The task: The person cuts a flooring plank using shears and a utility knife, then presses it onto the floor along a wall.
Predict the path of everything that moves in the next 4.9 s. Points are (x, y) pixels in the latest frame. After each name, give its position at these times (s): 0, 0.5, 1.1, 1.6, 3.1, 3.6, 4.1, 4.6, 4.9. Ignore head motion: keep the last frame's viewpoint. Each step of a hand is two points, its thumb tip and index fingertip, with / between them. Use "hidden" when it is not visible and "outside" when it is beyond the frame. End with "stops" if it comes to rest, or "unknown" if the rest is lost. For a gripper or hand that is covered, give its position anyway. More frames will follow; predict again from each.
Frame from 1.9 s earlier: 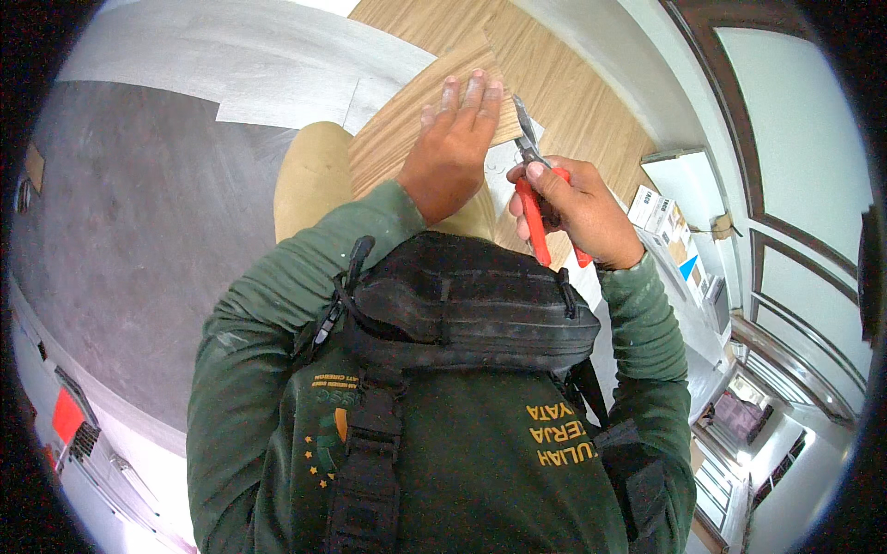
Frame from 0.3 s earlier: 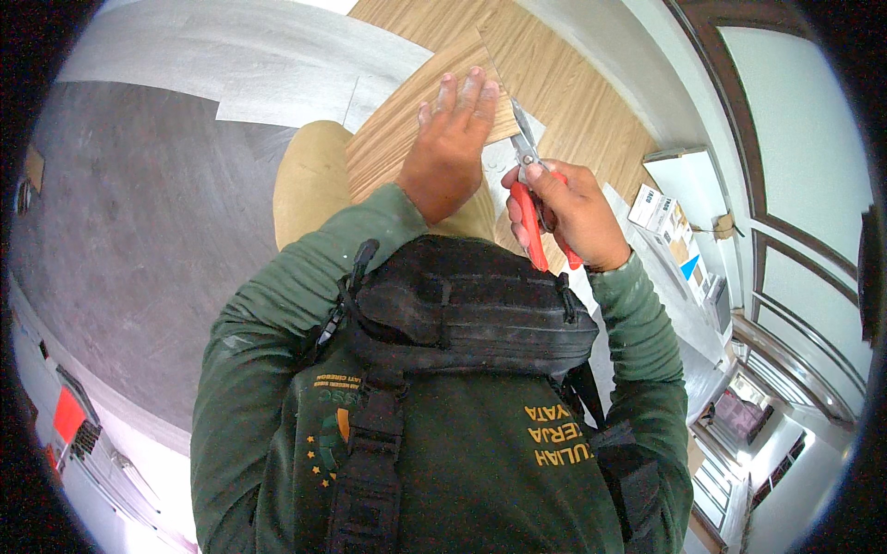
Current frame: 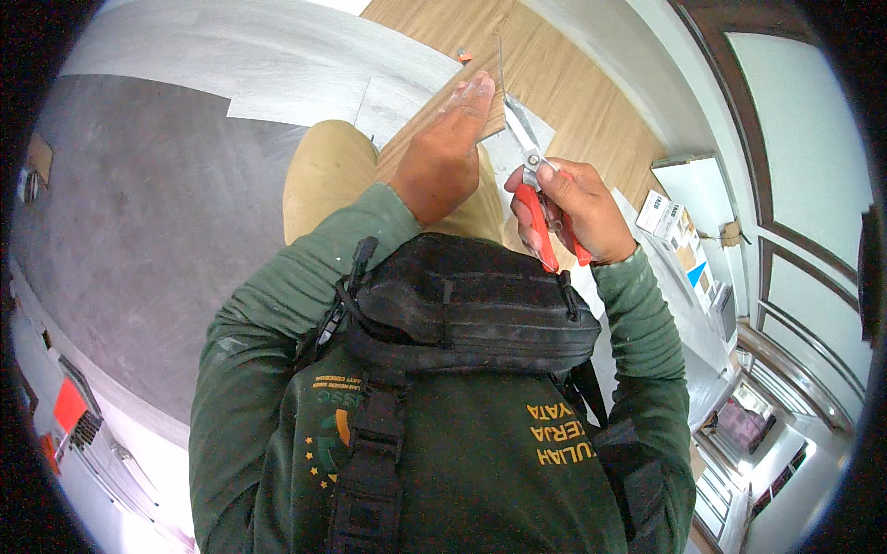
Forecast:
wood-grain flooring plank: (423, 122) (417, 125) (445, 132) (469, 147) (468, 176) (469, 177) (467, 173) (462, 168) (458, 167)
red-handled shears: (538, 177) (548, 164) (536, 164) (537, 183) (563, 232) (561, 227) (556, 226) (553, 221) (552, 220)
left hand: (467, 139)/(489, 83) (467, 140)/(491, 81) (490, 184)/(513, 122) (473, 178)/(474, 76) (526, 141)/(491, 81) (537, 145)/(490, 79) (522, 139)/(491, 81) (520, 136)/(486, 79) (518, 131)/(488, 79)
right hand: (540, 169)/(513, 188) (533, 170)/(518, 162) (513, 170)/(505, 163) (514, 198)/(501, 183) (548, 244)/(546, 224) (544, 236)/(544, 223) (543, 239)/(533, 237) stops

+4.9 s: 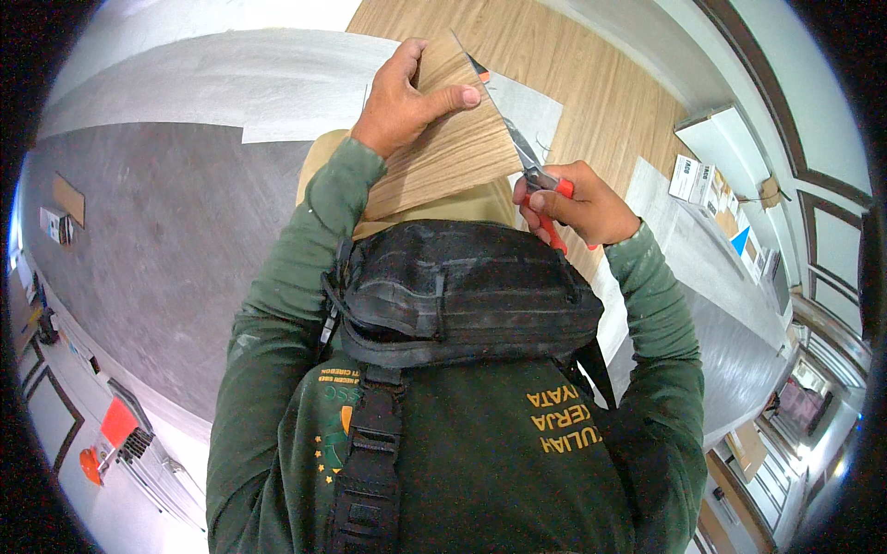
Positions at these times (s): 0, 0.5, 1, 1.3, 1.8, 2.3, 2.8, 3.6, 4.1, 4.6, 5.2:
wood-grain flooring plank: (432, 145) (396, 127) (393, 121) (394, 121) (399, 122) (412, 123) (408, 120) stops
red-handled shears: (542, 183) (537, 161) (526, 157) (524, 158) (524, 159) (531, 159) (530, 152) (523, 147) stops
left hand: (478, 96)/(446, 56) (511, 170)/(453, 59) (474, 143)/(444, 65) (464, 142)/(439, 68) (461, 138)/(444, 70) (478, 134)/(463, 73) (475, 129)/(463, 69) stops
right hand: (531, 200)/(524, 206) (521, 178)/(530, 198) (509, 168)/(524, 194) (507, 169)/(520, 195) (510, 171)/(510, 183) (510, 168)/(520, 185) (512, 158)/(524, 190) (509, 158)/(505, 177) (514, 159)/(503, 175) (508, 157)/(504, 172) (506, 151)/(518, 179)

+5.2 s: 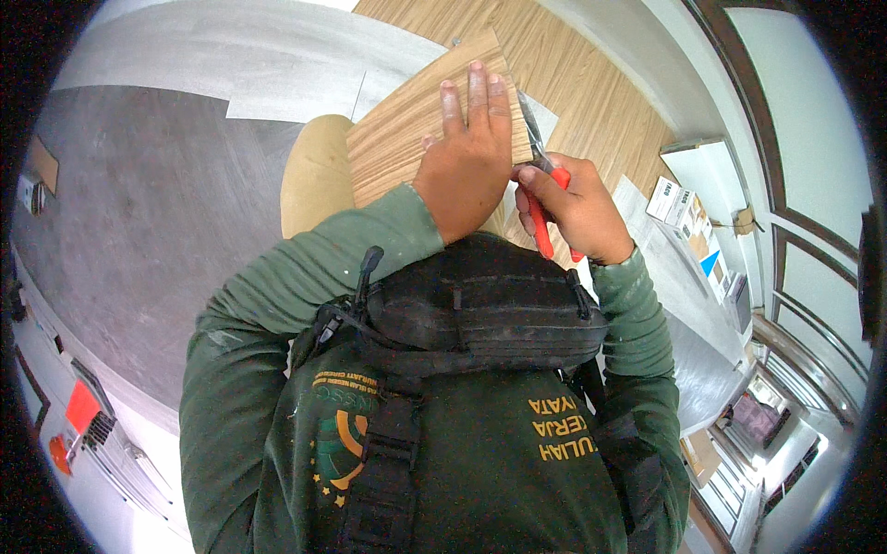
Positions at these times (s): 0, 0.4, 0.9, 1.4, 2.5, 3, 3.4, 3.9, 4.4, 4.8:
left hand: (489, 140)/(488, 80) (484, 140)/(480, 76) (487, 144)/(480, 78) (486, 142)/(484, 80) (493, 150)/(487, 89) (486, 143)/(487, 84) (483, 144)/(484, 84) (493, 149)/(497, 92) (500, 151)/(506, 92) (499, 155)/(509, 97)
right hand: (523, 170)/(528, 198) (521, 167)/(524, 195) (524, 169)/(512, 185) (522, 166)/(513, 178) (523, 169)/(525, 190) (525, 163)/(513, 177) (523, 160)/(517, 171) (535, 163)/(531, 184) (529, 168)/(523, 184) (534, 172)/(529, 189)

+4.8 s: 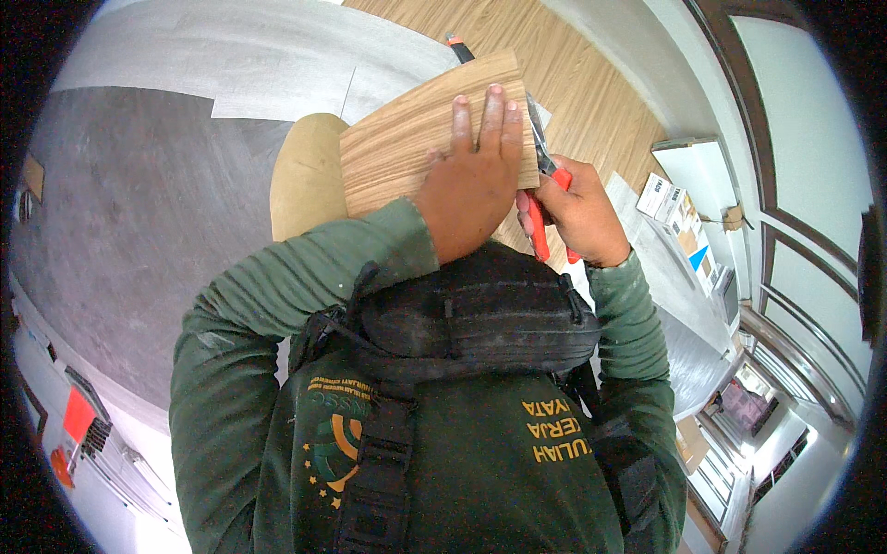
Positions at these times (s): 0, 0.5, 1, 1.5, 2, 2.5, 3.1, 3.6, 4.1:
wood-grain flooring plank: (430, 138) (428, 139) (423, 135) (423, 137) (434, 143) (436, 140) (451, 155) (458, 156) (463, 162)
left hand: (497, 164)/(509, 105) (493, 164)/(508, 108) (487, 168)/(492, 109) (479, 167)/(495, 101) (496, 177)/(510, 119) (501, 182)/(503, 110) (504, 87)/(476, 60) (512, 90)/(485, 68) (515, 99)/(486, 74)
right hand: (532, 183)/(527, 200) (533, 177)/(531, 198) (526, 171)/(522, 191) (530, 173)/(513, 180) (535, 171)/(530, 192) (541, 171)/(530, 183) (549, 183)/(536, 182) (547, 181)/(544, 187) (544, 174)/(552, 196)

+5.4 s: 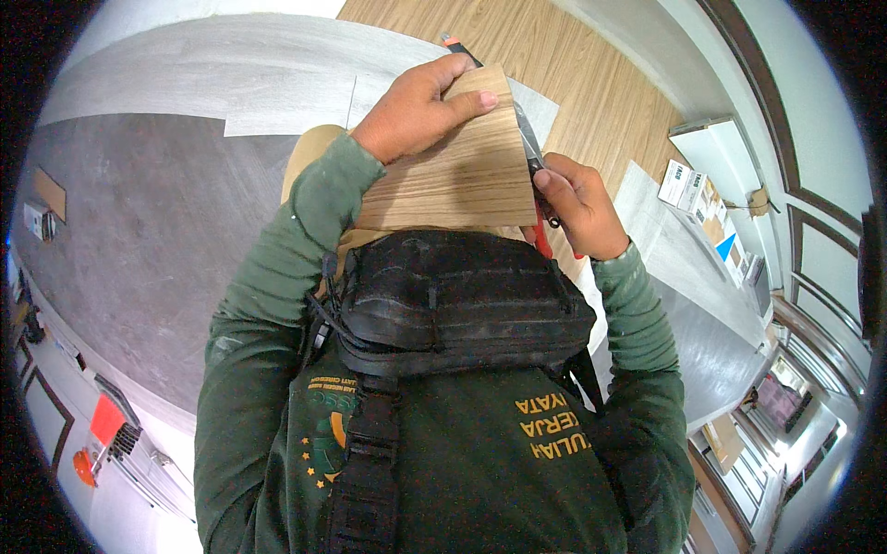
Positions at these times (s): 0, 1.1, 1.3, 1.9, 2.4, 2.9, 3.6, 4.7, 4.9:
wood-grain flooring plank: (446, 166) (431, 165) (431, 166) (429, 166) (428, 169) (426, 171) (436, 162) (431, 169) (428, 169)
red-handled shears: (536, 169) (523, 169) (521, 169) (517, 168) (515, 167) (516, 164) (527, 150) (521, 156) (519, 157)
left hand: (492, 100)/(473, 94) (479, 116)/(480, 110) (477, 115)/(481, 111) (472, 112)/(480, 111) (467, 113)/(478, 112) (470, 115)/(478, 109) (485, 115)/(483, 105) (478, 119)/(487, 112) (478, 117)/(485, 114)
right hand: (540, 171)/(538, 197) (530, 170)/(531, 202) (529, 170)/(528, 196) (528, 169)/(522, 197) (523, 171)/(518, 198) (522, 170)/(512, 191) (523, 159)/(529, 179) (530, 157)/(523, 183) (531, 156)/(523, 182)

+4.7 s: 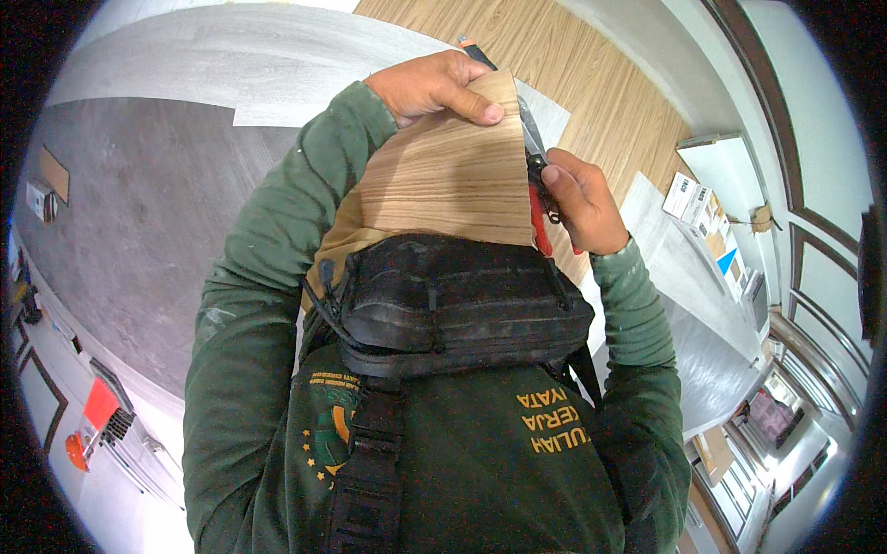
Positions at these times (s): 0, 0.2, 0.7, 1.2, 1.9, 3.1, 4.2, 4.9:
red-handled shears: (536, 165) (535, 166) (533, 165) (542, 148) (540, 147) (534, 151) (534, 128) (529, 132)
left hand: (496, 125)/(504, 118) (497, 124)/(503, 120) (494, 121)/(504, 119) (505, 121)/(504, 111) (508, 121)/(505, 117) (502, 121)/(509, 118) (505, 114)/(516, 105) (502, 88)/(498, 105)
right hand: (546, 167)/(536, 191) (548, 166)/(537, 190) (546, 162)/(530, 182) (541, 153)/(541, 174) (547, 148)/(539, 173) (546, 139)/(533, 169) (538, 133)/(534, 156) (540, 123)/(531, 156)

